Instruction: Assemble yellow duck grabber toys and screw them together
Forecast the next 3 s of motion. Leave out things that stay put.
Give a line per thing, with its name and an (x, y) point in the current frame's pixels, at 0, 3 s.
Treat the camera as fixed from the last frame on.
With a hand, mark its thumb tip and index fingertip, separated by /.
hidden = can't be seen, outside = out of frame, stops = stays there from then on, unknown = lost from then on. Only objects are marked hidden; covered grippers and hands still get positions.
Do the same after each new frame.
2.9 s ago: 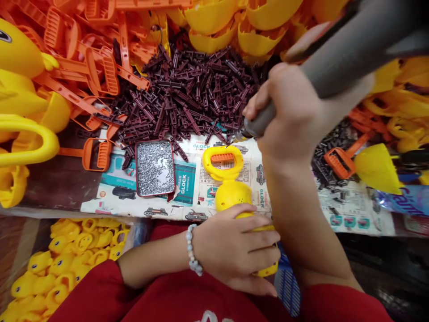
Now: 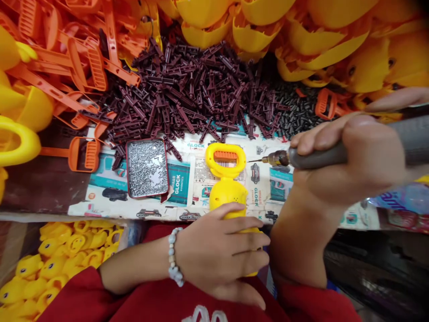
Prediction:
left hand: (269, 299)/(264, 257) (264, 308)/(259, 263)

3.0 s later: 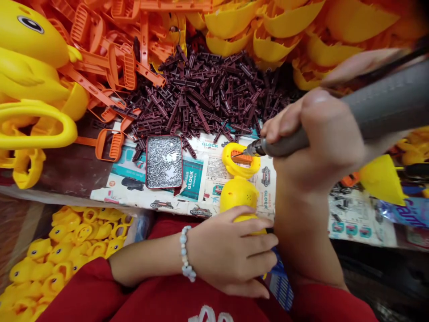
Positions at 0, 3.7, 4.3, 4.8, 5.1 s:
yellow duck shell half: hidden (226, 213) (223, 194) stops
dark brown plastic link: hidden hidden (215, 138) (222, 168) (223, 169)
left hand: (275, 299)/(270, 258) (219, 250)/(220, 211) (247, 230)/(245, 198) (250, 226)/(246, 201) (249, 222)/(244, 205)

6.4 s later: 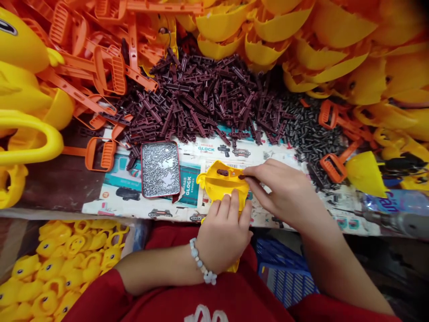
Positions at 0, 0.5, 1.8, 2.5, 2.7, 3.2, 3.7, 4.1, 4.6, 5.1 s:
yellow duck shell half: (225, 195) (224, 196) hidden (231, 210) (231, 211) (234, 211) (233, 214) (239, 217) (243, 220) (242, 222)
dark brown plastic link: (223, 173) (223, 173) (223, 173) (223, 173) hidden hidden hidden (225, 187) (223, 183) (222, 183)
dark brown plastic link: (247, 176) (233, 175) hidden (246, 176) (246, 176) (246, 176) (246, 176) (247, 184) (246, 180) (243, 180)
orange trigger lever: hidden hidden (244, 207) (262, 246) (254, 236) (254, 227) (243, 228) (243, 227) (247, 234) (246, 236)
left hand: (251, 227)/(248, 201) (252, 228)/(248, 202) (254, 285)/(253, 289) (233, 195)/(239, 194) (224, 181)/(236, 168) (218, 182)/(233, 162) (232, 181)/(233, 165) (241, 189)/(234, 180) (236, 185)/(230, 182) (234, 183)/(229, 182)
right hand: (250, 177)/(246, 177) (242, 177)/(243, 183) (278, 236)/(257, 189) (271, 275)/(256, 223) (259, 243)/(247, 216) (258, 237)/(249, 209) (246, 239)/(234, 215) (246, 239)/(245, 245) (274, 172)/(268, 171) (293, 129)/(297, 109)

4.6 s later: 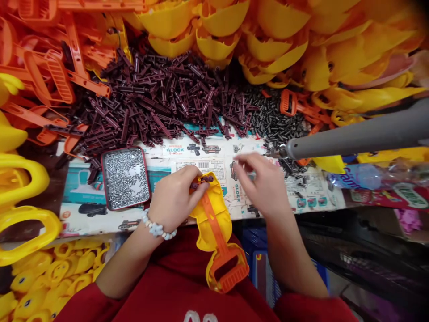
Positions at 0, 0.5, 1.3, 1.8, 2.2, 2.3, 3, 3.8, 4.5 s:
yellow duck shell half: (213, 219) (212, 221) (212, 220) (208, 223) (212, 225) (211, 220) (212, 208) (212, 209) (201, 223)
dark brown plastic link: (196, 184) (194, 184) (195, 186) hidden hidden hidden (202, 201) (199, 204) (192, 231)
dark brown plastic link: (208, 179) (205, 179) (205, 180) (203, 181) (204, 181) (202, 180) (206, 189) (205, 191) (200, 221)
orange trigger lever: (217, 233) (216, 234) (216, 232) (215, 236) (221, 237) (225, 245) (222, 229) (218, 212) (205, 222)
small dark metal spring: hidden hidden (247, 160) (213, 207) (205, 195) (203, 193) hidden hidden hidden
left hand: (205, 184)/(200, 182) (202, 183)/(199, 182) (205, 183)/(200, 182) (204, 184)/(199, 183) (202, 186)/(201, 182) (200, 190)/(203, 178) (202, 204)/(202, 190) (197, 209)/(204, 195) (195, 216)/(199, 215)
right hand: (237, 167)/(233, 166) (257, 122)/(258, 102) (248, 160)/(246, 142) (217, 210)/(216, 216) (211, 199)/(207, 202) (211, 195)/(205, 197) (207, 196)/(208, 196) (204, 205)/(217, 183) (203, 220)/(205, 200)

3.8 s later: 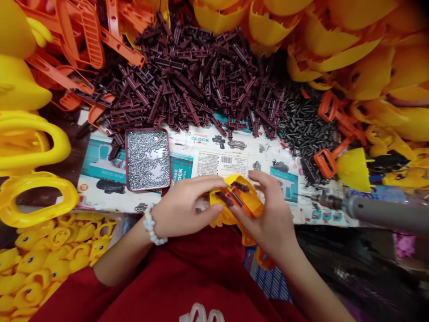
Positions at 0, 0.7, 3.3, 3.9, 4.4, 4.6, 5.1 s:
yellow duck shell half: (240, 206) (225, 218) (246, 163) (254, 165) stops
dark brown plastic link: (225, 199) (216, 225) hidden hidden hidden hidden hidden
dark brown plastic link: (241, 187) (234, 216) hidden hidden hidden hidden hidden
orange trigger lever: (247, 210) (229, 218) (231, 177) (226, 200) (226, 204) (241, 197) (241, 197)
left hand: (223, 203)/(231, 190) (218, 210)/(223, 210) (174, 196)/(190, 170) (199, 216)/(219, 192) (200, 219)/(224, 198) (200, 217)/(224, 199) (200, 213)/(224, 197)
right hand: (232, 200)/(246, 180) (226, 215)/(232, 196) unknown

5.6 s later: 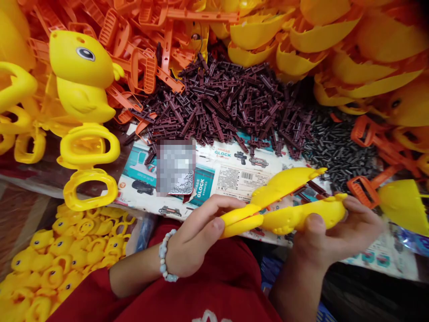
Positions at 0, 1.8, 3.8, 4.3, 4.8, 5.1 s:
yellow duck shell half: (280, 186) (286, 167) (333, 235) (164, 103) (233, 278) (281, 298)
orange trigger lever: (261, 212) (269, 190) (258, 195) hidden hidden hidden
yellow duck shell half: (294, 216) (309, 193) (323, 155) (114, 197) (191, 270) (249, 297)
left hand: (224, 220)/(247, 207) (229, 221)/(220, 208) (228, 207)/(223, 195) unknown
right hand: (311, 216)/(347, 204) (342, 227)/(354, 224) unknown

